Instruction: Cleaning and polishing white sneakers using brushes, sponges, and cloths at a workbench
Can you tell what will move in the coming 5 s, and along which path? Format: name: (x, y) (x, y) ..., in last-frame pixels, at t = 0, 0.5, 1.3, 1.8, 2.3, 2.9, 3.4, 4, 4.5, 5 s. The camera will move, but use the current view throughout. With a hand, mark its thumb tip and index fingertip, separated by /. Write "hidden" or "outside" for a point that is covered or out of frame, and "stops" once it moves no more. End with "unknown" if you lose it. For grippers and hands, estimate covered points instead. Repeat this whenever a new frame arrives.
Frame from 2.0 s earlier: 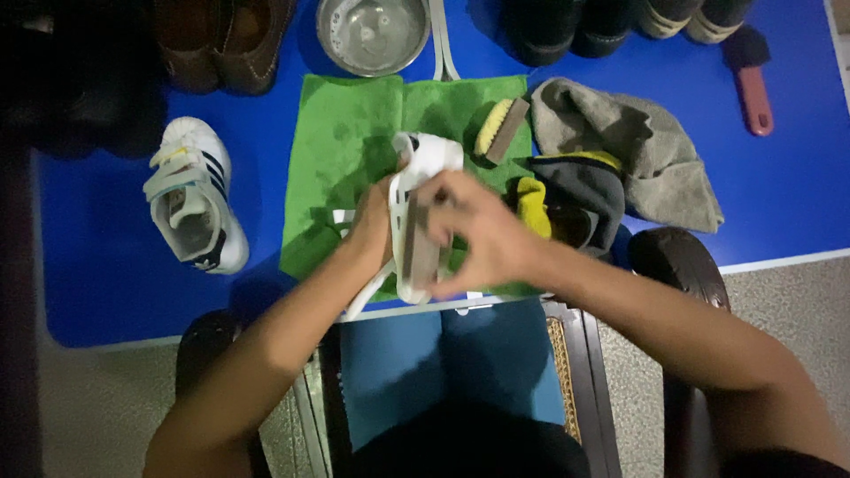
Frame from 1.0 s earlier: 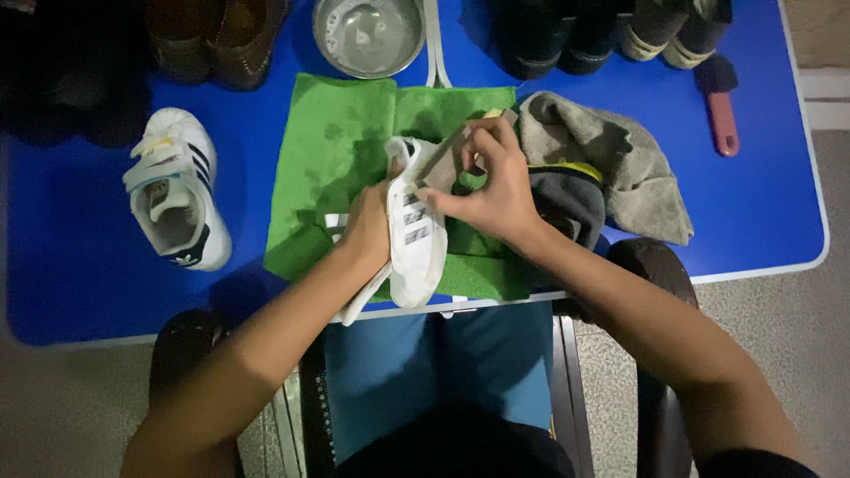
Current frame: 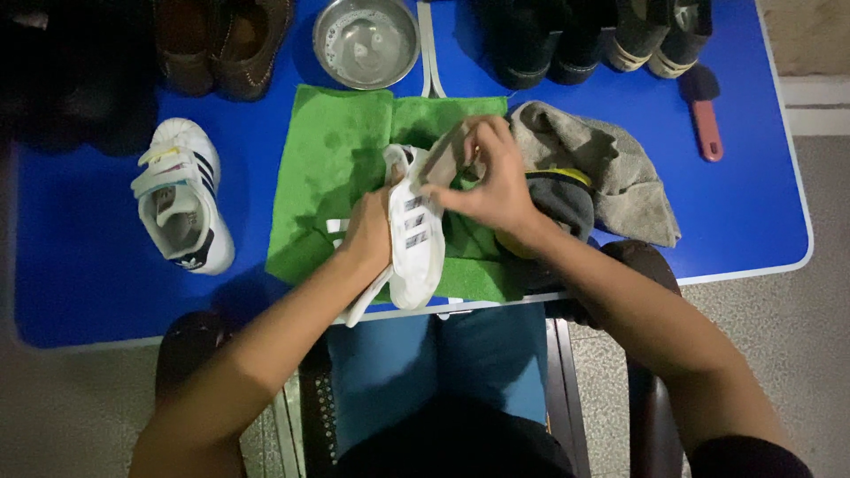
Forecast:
wooden scrubbing brush: (442, 159) (422, 199) (433, 175) (420, 200) (423, 210) (421, 211) (416, 283) (419, 320) (437, 263) (424, 299)
left hand: (418, 201)/(413, 208) (421, 207)/(414, 209) (416, 204)/(412, 211) (419, 216)/(413, 211) (429, 213)/(415, 222) (422, 201)/(413, 201) (419, 205)/(403, 223) (425, 214)/(412, 167) (422, 207)/(414, 195) (412, 208)/(408, 212)
right hand: (421, 198)/(468, 165) (411, 240)/(453, 189) (419, 219)/(462, 177) (413, 240)/(452, 189) (409, 260)/(449, 206) (416, 271)/(443, 219) (416, 318)/(429, 263) (409, 361)/(421, 311) (425, 311)/(443, 258) (424, 333)/(436, 276)

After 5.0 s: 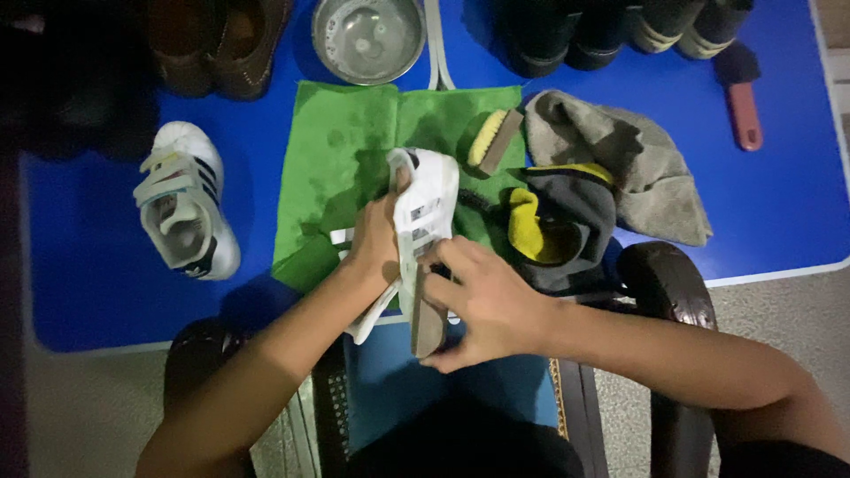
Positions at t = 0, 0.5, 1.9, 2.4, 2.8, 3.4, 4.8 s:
wooden scrubbing brush: (429, 311) (444, 210) (431, 202) (432, 227) (429, 238) (437, 211) (439, 197)
right hand: (430, 346)/(442, 288) (435, 267)/(466, 221) (427, 252)/(463, 211) (428, 270)/(462, 221) (423, 280)/(458, 228) (428, 262)/(459, 212) (428, 246)/(465, 199)

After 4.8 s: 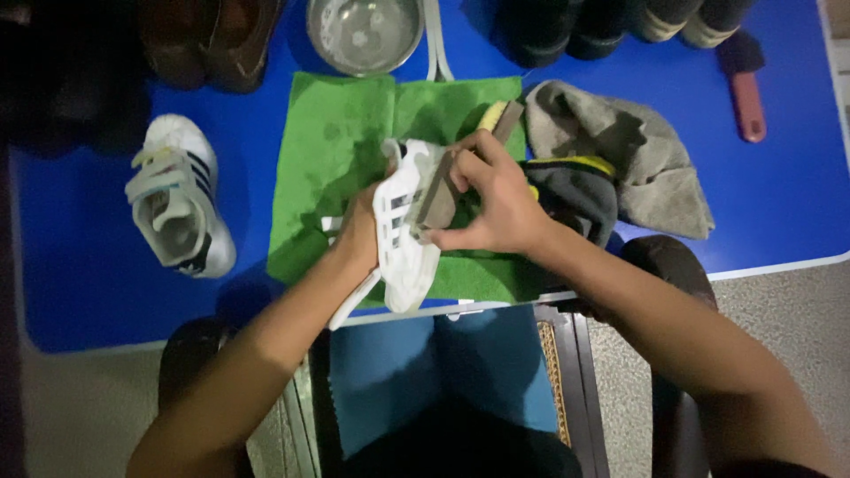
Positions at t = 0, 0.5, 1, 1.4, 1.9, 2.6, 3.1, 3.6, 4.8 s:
wooden scrubbing brush: (436, 194) (418, 251) (417, 224) (424, 208) (432, 195) (432, 174) (458, 143) (464, 149) (454, 188)
right hand: (425, 244)/(463, 196) (412, 293)/(446, 237) (410, 277)/(447, 225) (414, 257)/(452, 216) (426, 255)/(459, 208) (429, 218)/(464, 173) (447, 189)/(477, 146) (456, 193)/(487, 141) (440, 229)/(484, 170)

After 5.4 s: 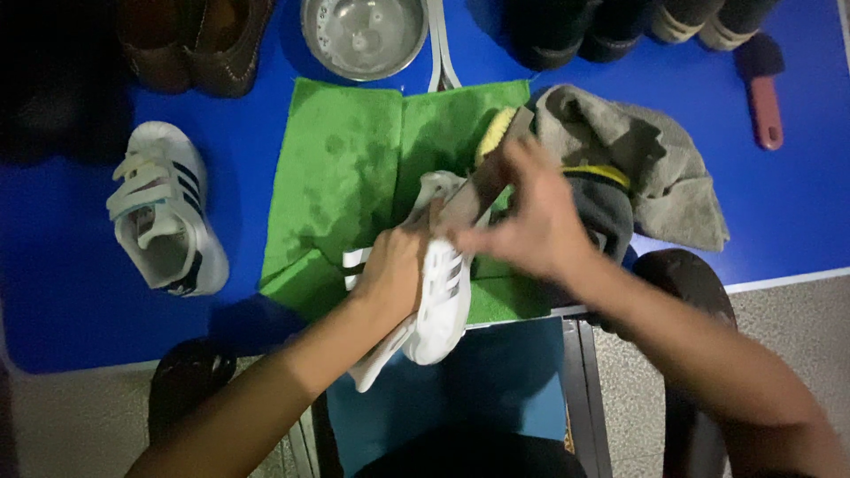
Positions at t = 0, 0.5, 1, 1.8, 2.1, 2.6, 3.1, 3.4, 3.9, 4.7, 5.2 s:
wooden scrubbing brush: (473, 194) (459, 268) (507, 213) (469, 234) (480, 238) (504, 179) (488, 157) (478, 180) (447, 252) (486, 174) (498, 164)
left hand: (446, 244)/(436, 244) (432, 238)/(435, 237) (454, 245)/(441, 241) (449, 244)/(431, 250) (443, 249)/(433, 237) (447, 254)/(440, 225) (443, 245)/(435, 229) (435, 244)/(432, 217) (443, 249)/(436, 226) (438, 250)/(435, 214) (445, 254)/(442, 223)
right hand: (447, 246)/(494, 192) (446, 272)/(483, 211) (457, 256)/(496, 197) (450, 263)/(486, 200) (465, 258)/(496, 199) (457, 236)/(491, 178) (463, 223)/(504, 175) (462, 228)/(505, 178) (441, 274)/(474, 206) (458, 219)/(493, 168) (454, 203)/(489, 158)

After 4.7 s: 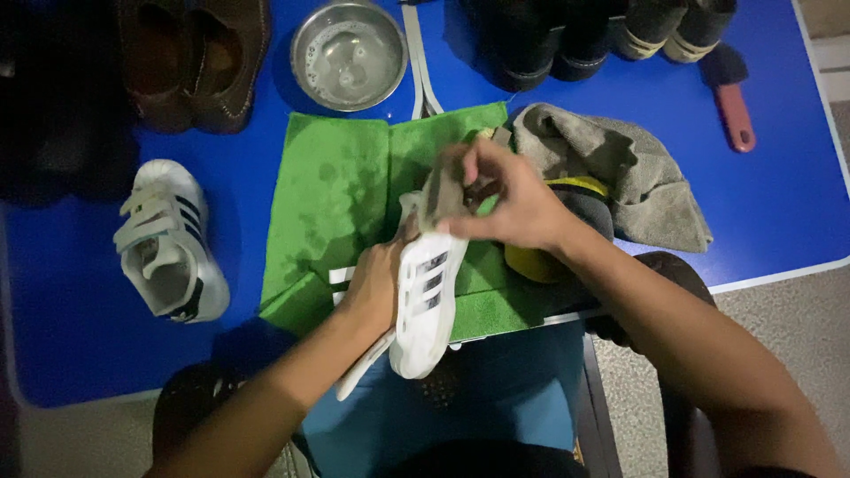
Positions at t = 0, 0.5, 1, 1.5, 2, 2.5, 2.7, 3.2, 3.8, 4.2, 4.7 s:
white sneaker with black stripes: (425, 285) (430, 289) (431, 288) (428, 285) (409, 278) (330, 213) (340, 221) (361, 235) (400, 250) (413, 253) (418, 266)
wooden scrubbing brush: (445, 187) (452, 177) (451, 181) (462, 187) (465, 245) (433, 261) (431, 278) stops
yellow and gray cloth: (568, 223) (568, 223) (568, 223) (568, 223) (568, 223) (568, 223) (568, 223) (559, 252) (549, 249) (742, 143) (727, 179)
left hand: (427, 263)/(424, 229) (435, 267)/(431, 237) (432, 267)/(431, 239) (441, 265)/(420, 236) (417, 236)/(418, 249) (374, 201)/(376, 215) (379, 206)/(381, 220) (399, 211)/(400, 227) (398, 235)/(389, 208) (402, 247)/(403, 209) (424, 283)/(398, 256)
right hand: (442, 232)/(473, 183) (438, 218)/(468, 174) (443, 215)/(475, 170) (440, 232)/(481, 183) (485, 290)/(491, 233) (453, 295)/(457, 258) (537, 190)/(549, 146) (559, 210)/(575, 183) (574, 207)/(574, 192) outside (666, 174)/(647, 151)

